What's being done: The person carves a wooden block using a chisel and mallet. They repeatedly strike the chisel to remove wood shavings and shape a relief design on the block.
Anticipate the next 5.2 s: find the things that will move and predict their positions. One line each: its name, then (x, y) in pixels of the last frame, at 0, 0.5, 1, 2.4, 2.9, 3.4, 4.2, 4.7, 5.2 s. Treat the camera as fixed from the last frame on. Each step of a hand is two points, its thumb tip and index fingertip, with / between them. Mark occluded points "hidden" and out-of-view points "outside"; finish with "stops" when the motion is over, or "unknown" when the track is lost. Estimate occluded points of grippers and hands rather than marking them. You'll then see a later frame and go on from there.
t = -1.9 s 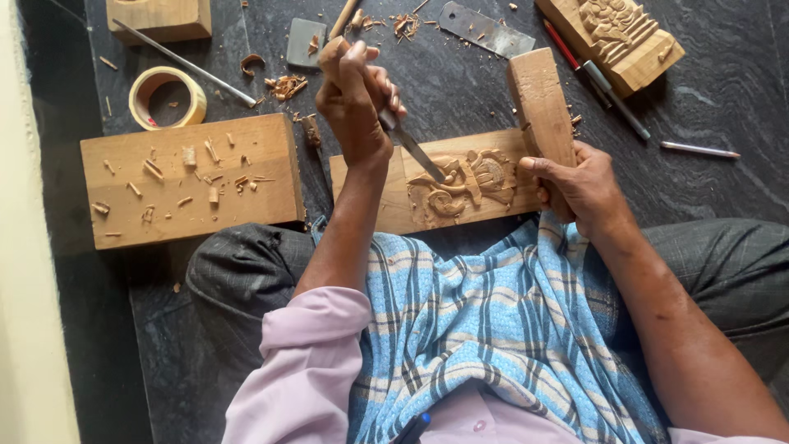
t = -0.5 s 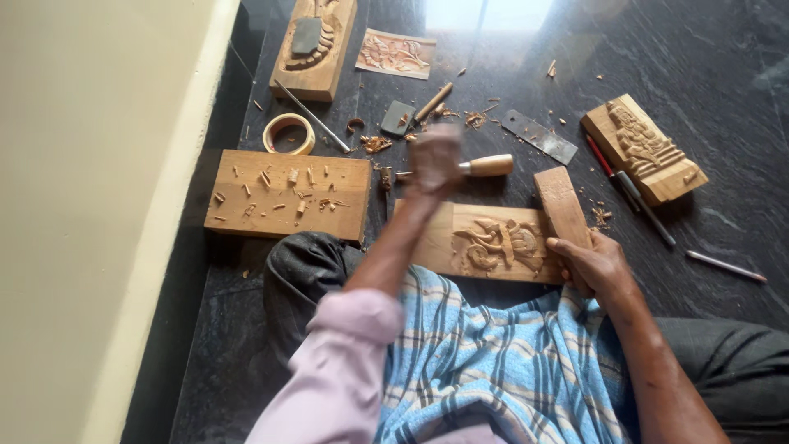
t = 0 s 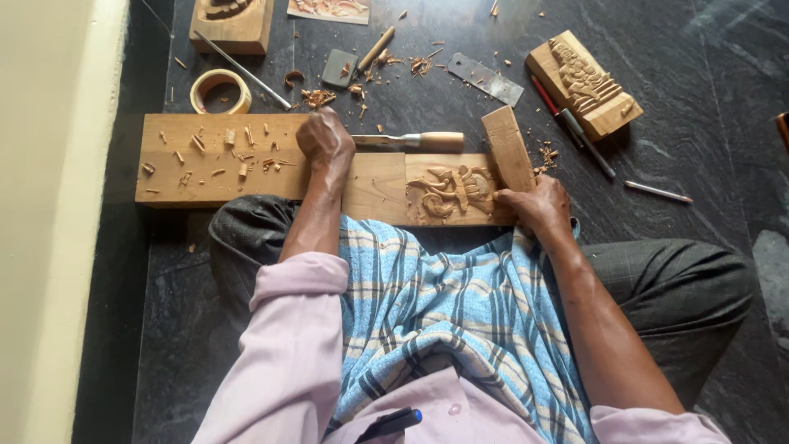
wooden block mallet: (512, 158) (503, 152) (495, 148) (498, 148) (496, 150) (575, 78) (572, 163) (575, 120) (582, 44)
narrow chisel with dark handle: (339, 122) (345, 102) (345, 166) (356, 181) (348, 170) (365, 173) stops
left hand: (330, 119)/(326, 121) (336, 95)/(338, 87) (348, 158)/(342, 156) (364, 177)/(361, 171) (364, 169)/(360, 170) (387, 169)/(382, 167) stops
right hand: (499, 198)/(524, 190) (476, 183)/(491, 184) (472, 184)/(485, 184) (477, 187)/(492, 187) (469, 189)/(501, 183) (541, 148)/(566, 126) (610, 215)/(610, 209) (715, 228)/(736, 227) (533, 133)/(570, 104)

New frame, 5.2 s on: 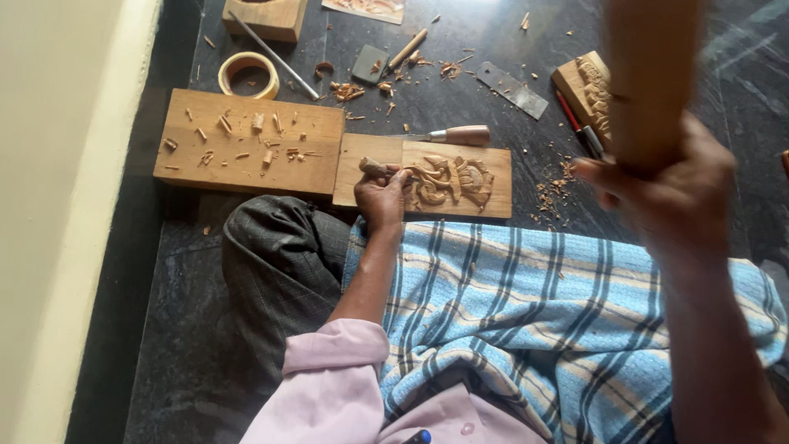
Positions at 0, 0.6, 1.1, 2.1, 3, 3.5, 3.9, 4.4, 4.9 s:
wooden block mallet: (651, 80) (364, 122) (349, 117) (372, 139) (375, 135) (357, 105) (349, 97) (381, 137) (371, 93)
right hand: (587, 162)/(624, 137) (393, 110)/(359, 85) (372, 110)/(342, 90) (403, 127)/(359, 117) (402, 119)/(367, 109) (390, 110)/(358, 76) (387, 102)/(354, 63) (407, 124)/(373, 111) (410, 99)/(383, 69)

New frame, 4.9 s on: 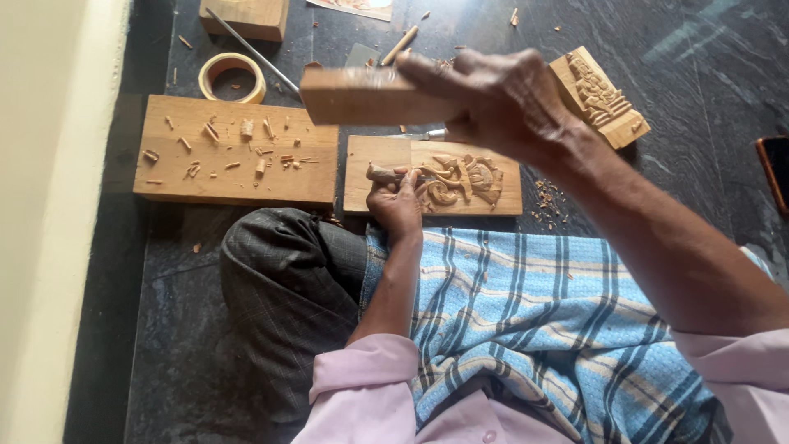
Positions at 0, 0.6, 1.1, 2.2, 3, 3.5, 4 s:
wooden block mallet: (387, 96) (375, 103) (397, 142) (402, 144) (411, 144) (403, 111) (409, 97)
narrow chisel with dark handle: (388, 175) (393, 173) (397, 176) (403, 177) (409, 175) (398, 171) (400, 167)
left hand: (411, 171)/(407, 169) (415, 172)/(412, 168) (415, 175)/(414, 169) (423, 176)/(417, 174) (429, 174)/(423, 170) (421, 167)/(421, 167) (421, 167)/(419, 163)
right hand: (427, 102)/(402, 71) (413, 120)/(386, 69) (422, 124)/(384, 123) (426, 127)/(390, 124) (438, 127)/(401, 123) (428, 117)/(408, 83) (444, 134)/(427, 69)

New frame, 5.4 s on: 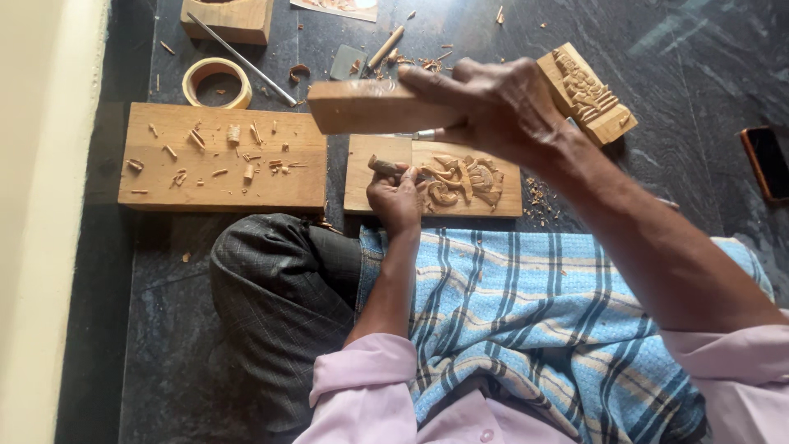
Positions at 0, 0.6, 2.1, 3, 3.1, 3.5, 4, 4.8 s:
wooden block mallet: (393, 106) (398, 136) (396, 88) (408, 137) (421, 116) (510, 143) (508, 133) (362, 140)
narrow chisel with dark handle: (390, 169) (404, 169) (400, 167) (405, 171) (406, 169) (381, 167) (373, 179) (378, 178)
left hand: (412, 170)/(410, 165) (415, 172)/(413, 167) (418, 169)/(416, 165) (426, 170)/(422, 168) (426, 171)/(422, 170) (397, 161)/(394, 159) (398, 173)/(390, 172) (398, 175)/(393, 174)
right hand: (420, 118)/(400, 81) (413, 121)/(385, 103) (425, 122)/(414, 59) (437, 133)/(412, 121) (454, 126)/(437, 93) (502, 179)/(519, 166) (497, 179)/(505, 165) (387, 126)/(355, 103)

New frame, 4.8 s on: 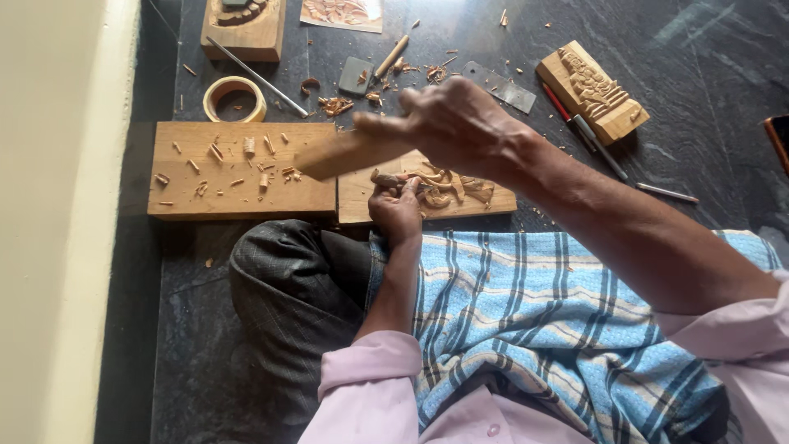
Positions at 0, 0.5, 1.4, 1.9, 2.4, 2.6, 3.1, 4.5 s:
wooden block mallet: (367, 146) (391, 122) (368, 138) (394, 136) (534, 156) (556, 157) (559, 151) (577, 164)
narrow chisel with dark handle: (392, 181) (392, 181) (391, 178) (391, 175) (396, 175) (405, 182) (414, 183) (419, 178)
left hand: (411, 178)/(407, 177) (409, 177)/(405, 174) (412, 178)/(408, 175) (414, 177)/(410, 174) (419, 174)/(418, 170) (428, 184)/(426, 174) (430, 183)/(434, 175) (431, 180)/(436, 172)
right hand: (390, 131)/(359, 111) (425, 123)/(401, 99) (389, 125)/(364, 112) (418, 126)/(392, 110) (533, 210)/(568, 147) (546, 211)/(590, 152) (545, 210)/(593, 150) (550, 219)/(598, 194)

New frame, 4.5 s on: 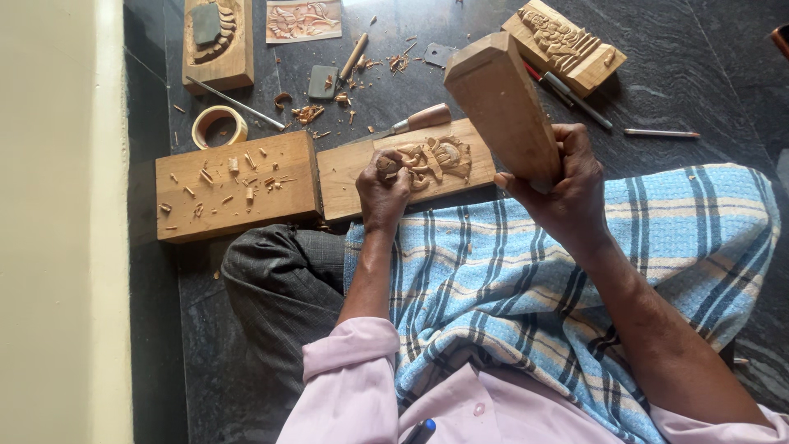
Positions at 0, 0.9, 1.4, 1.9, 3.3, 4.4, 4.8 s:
wooden block mallet: (508, 116) (463, 155) (482, 138) (479, 139) (471, 155) stops
right hand: (496, 177)/(538, 140) (481, 192)/(504, 170) (487, 187)/(515, 157) (484, 188)/(512, 158) (481, 199)/(505, 170) stops

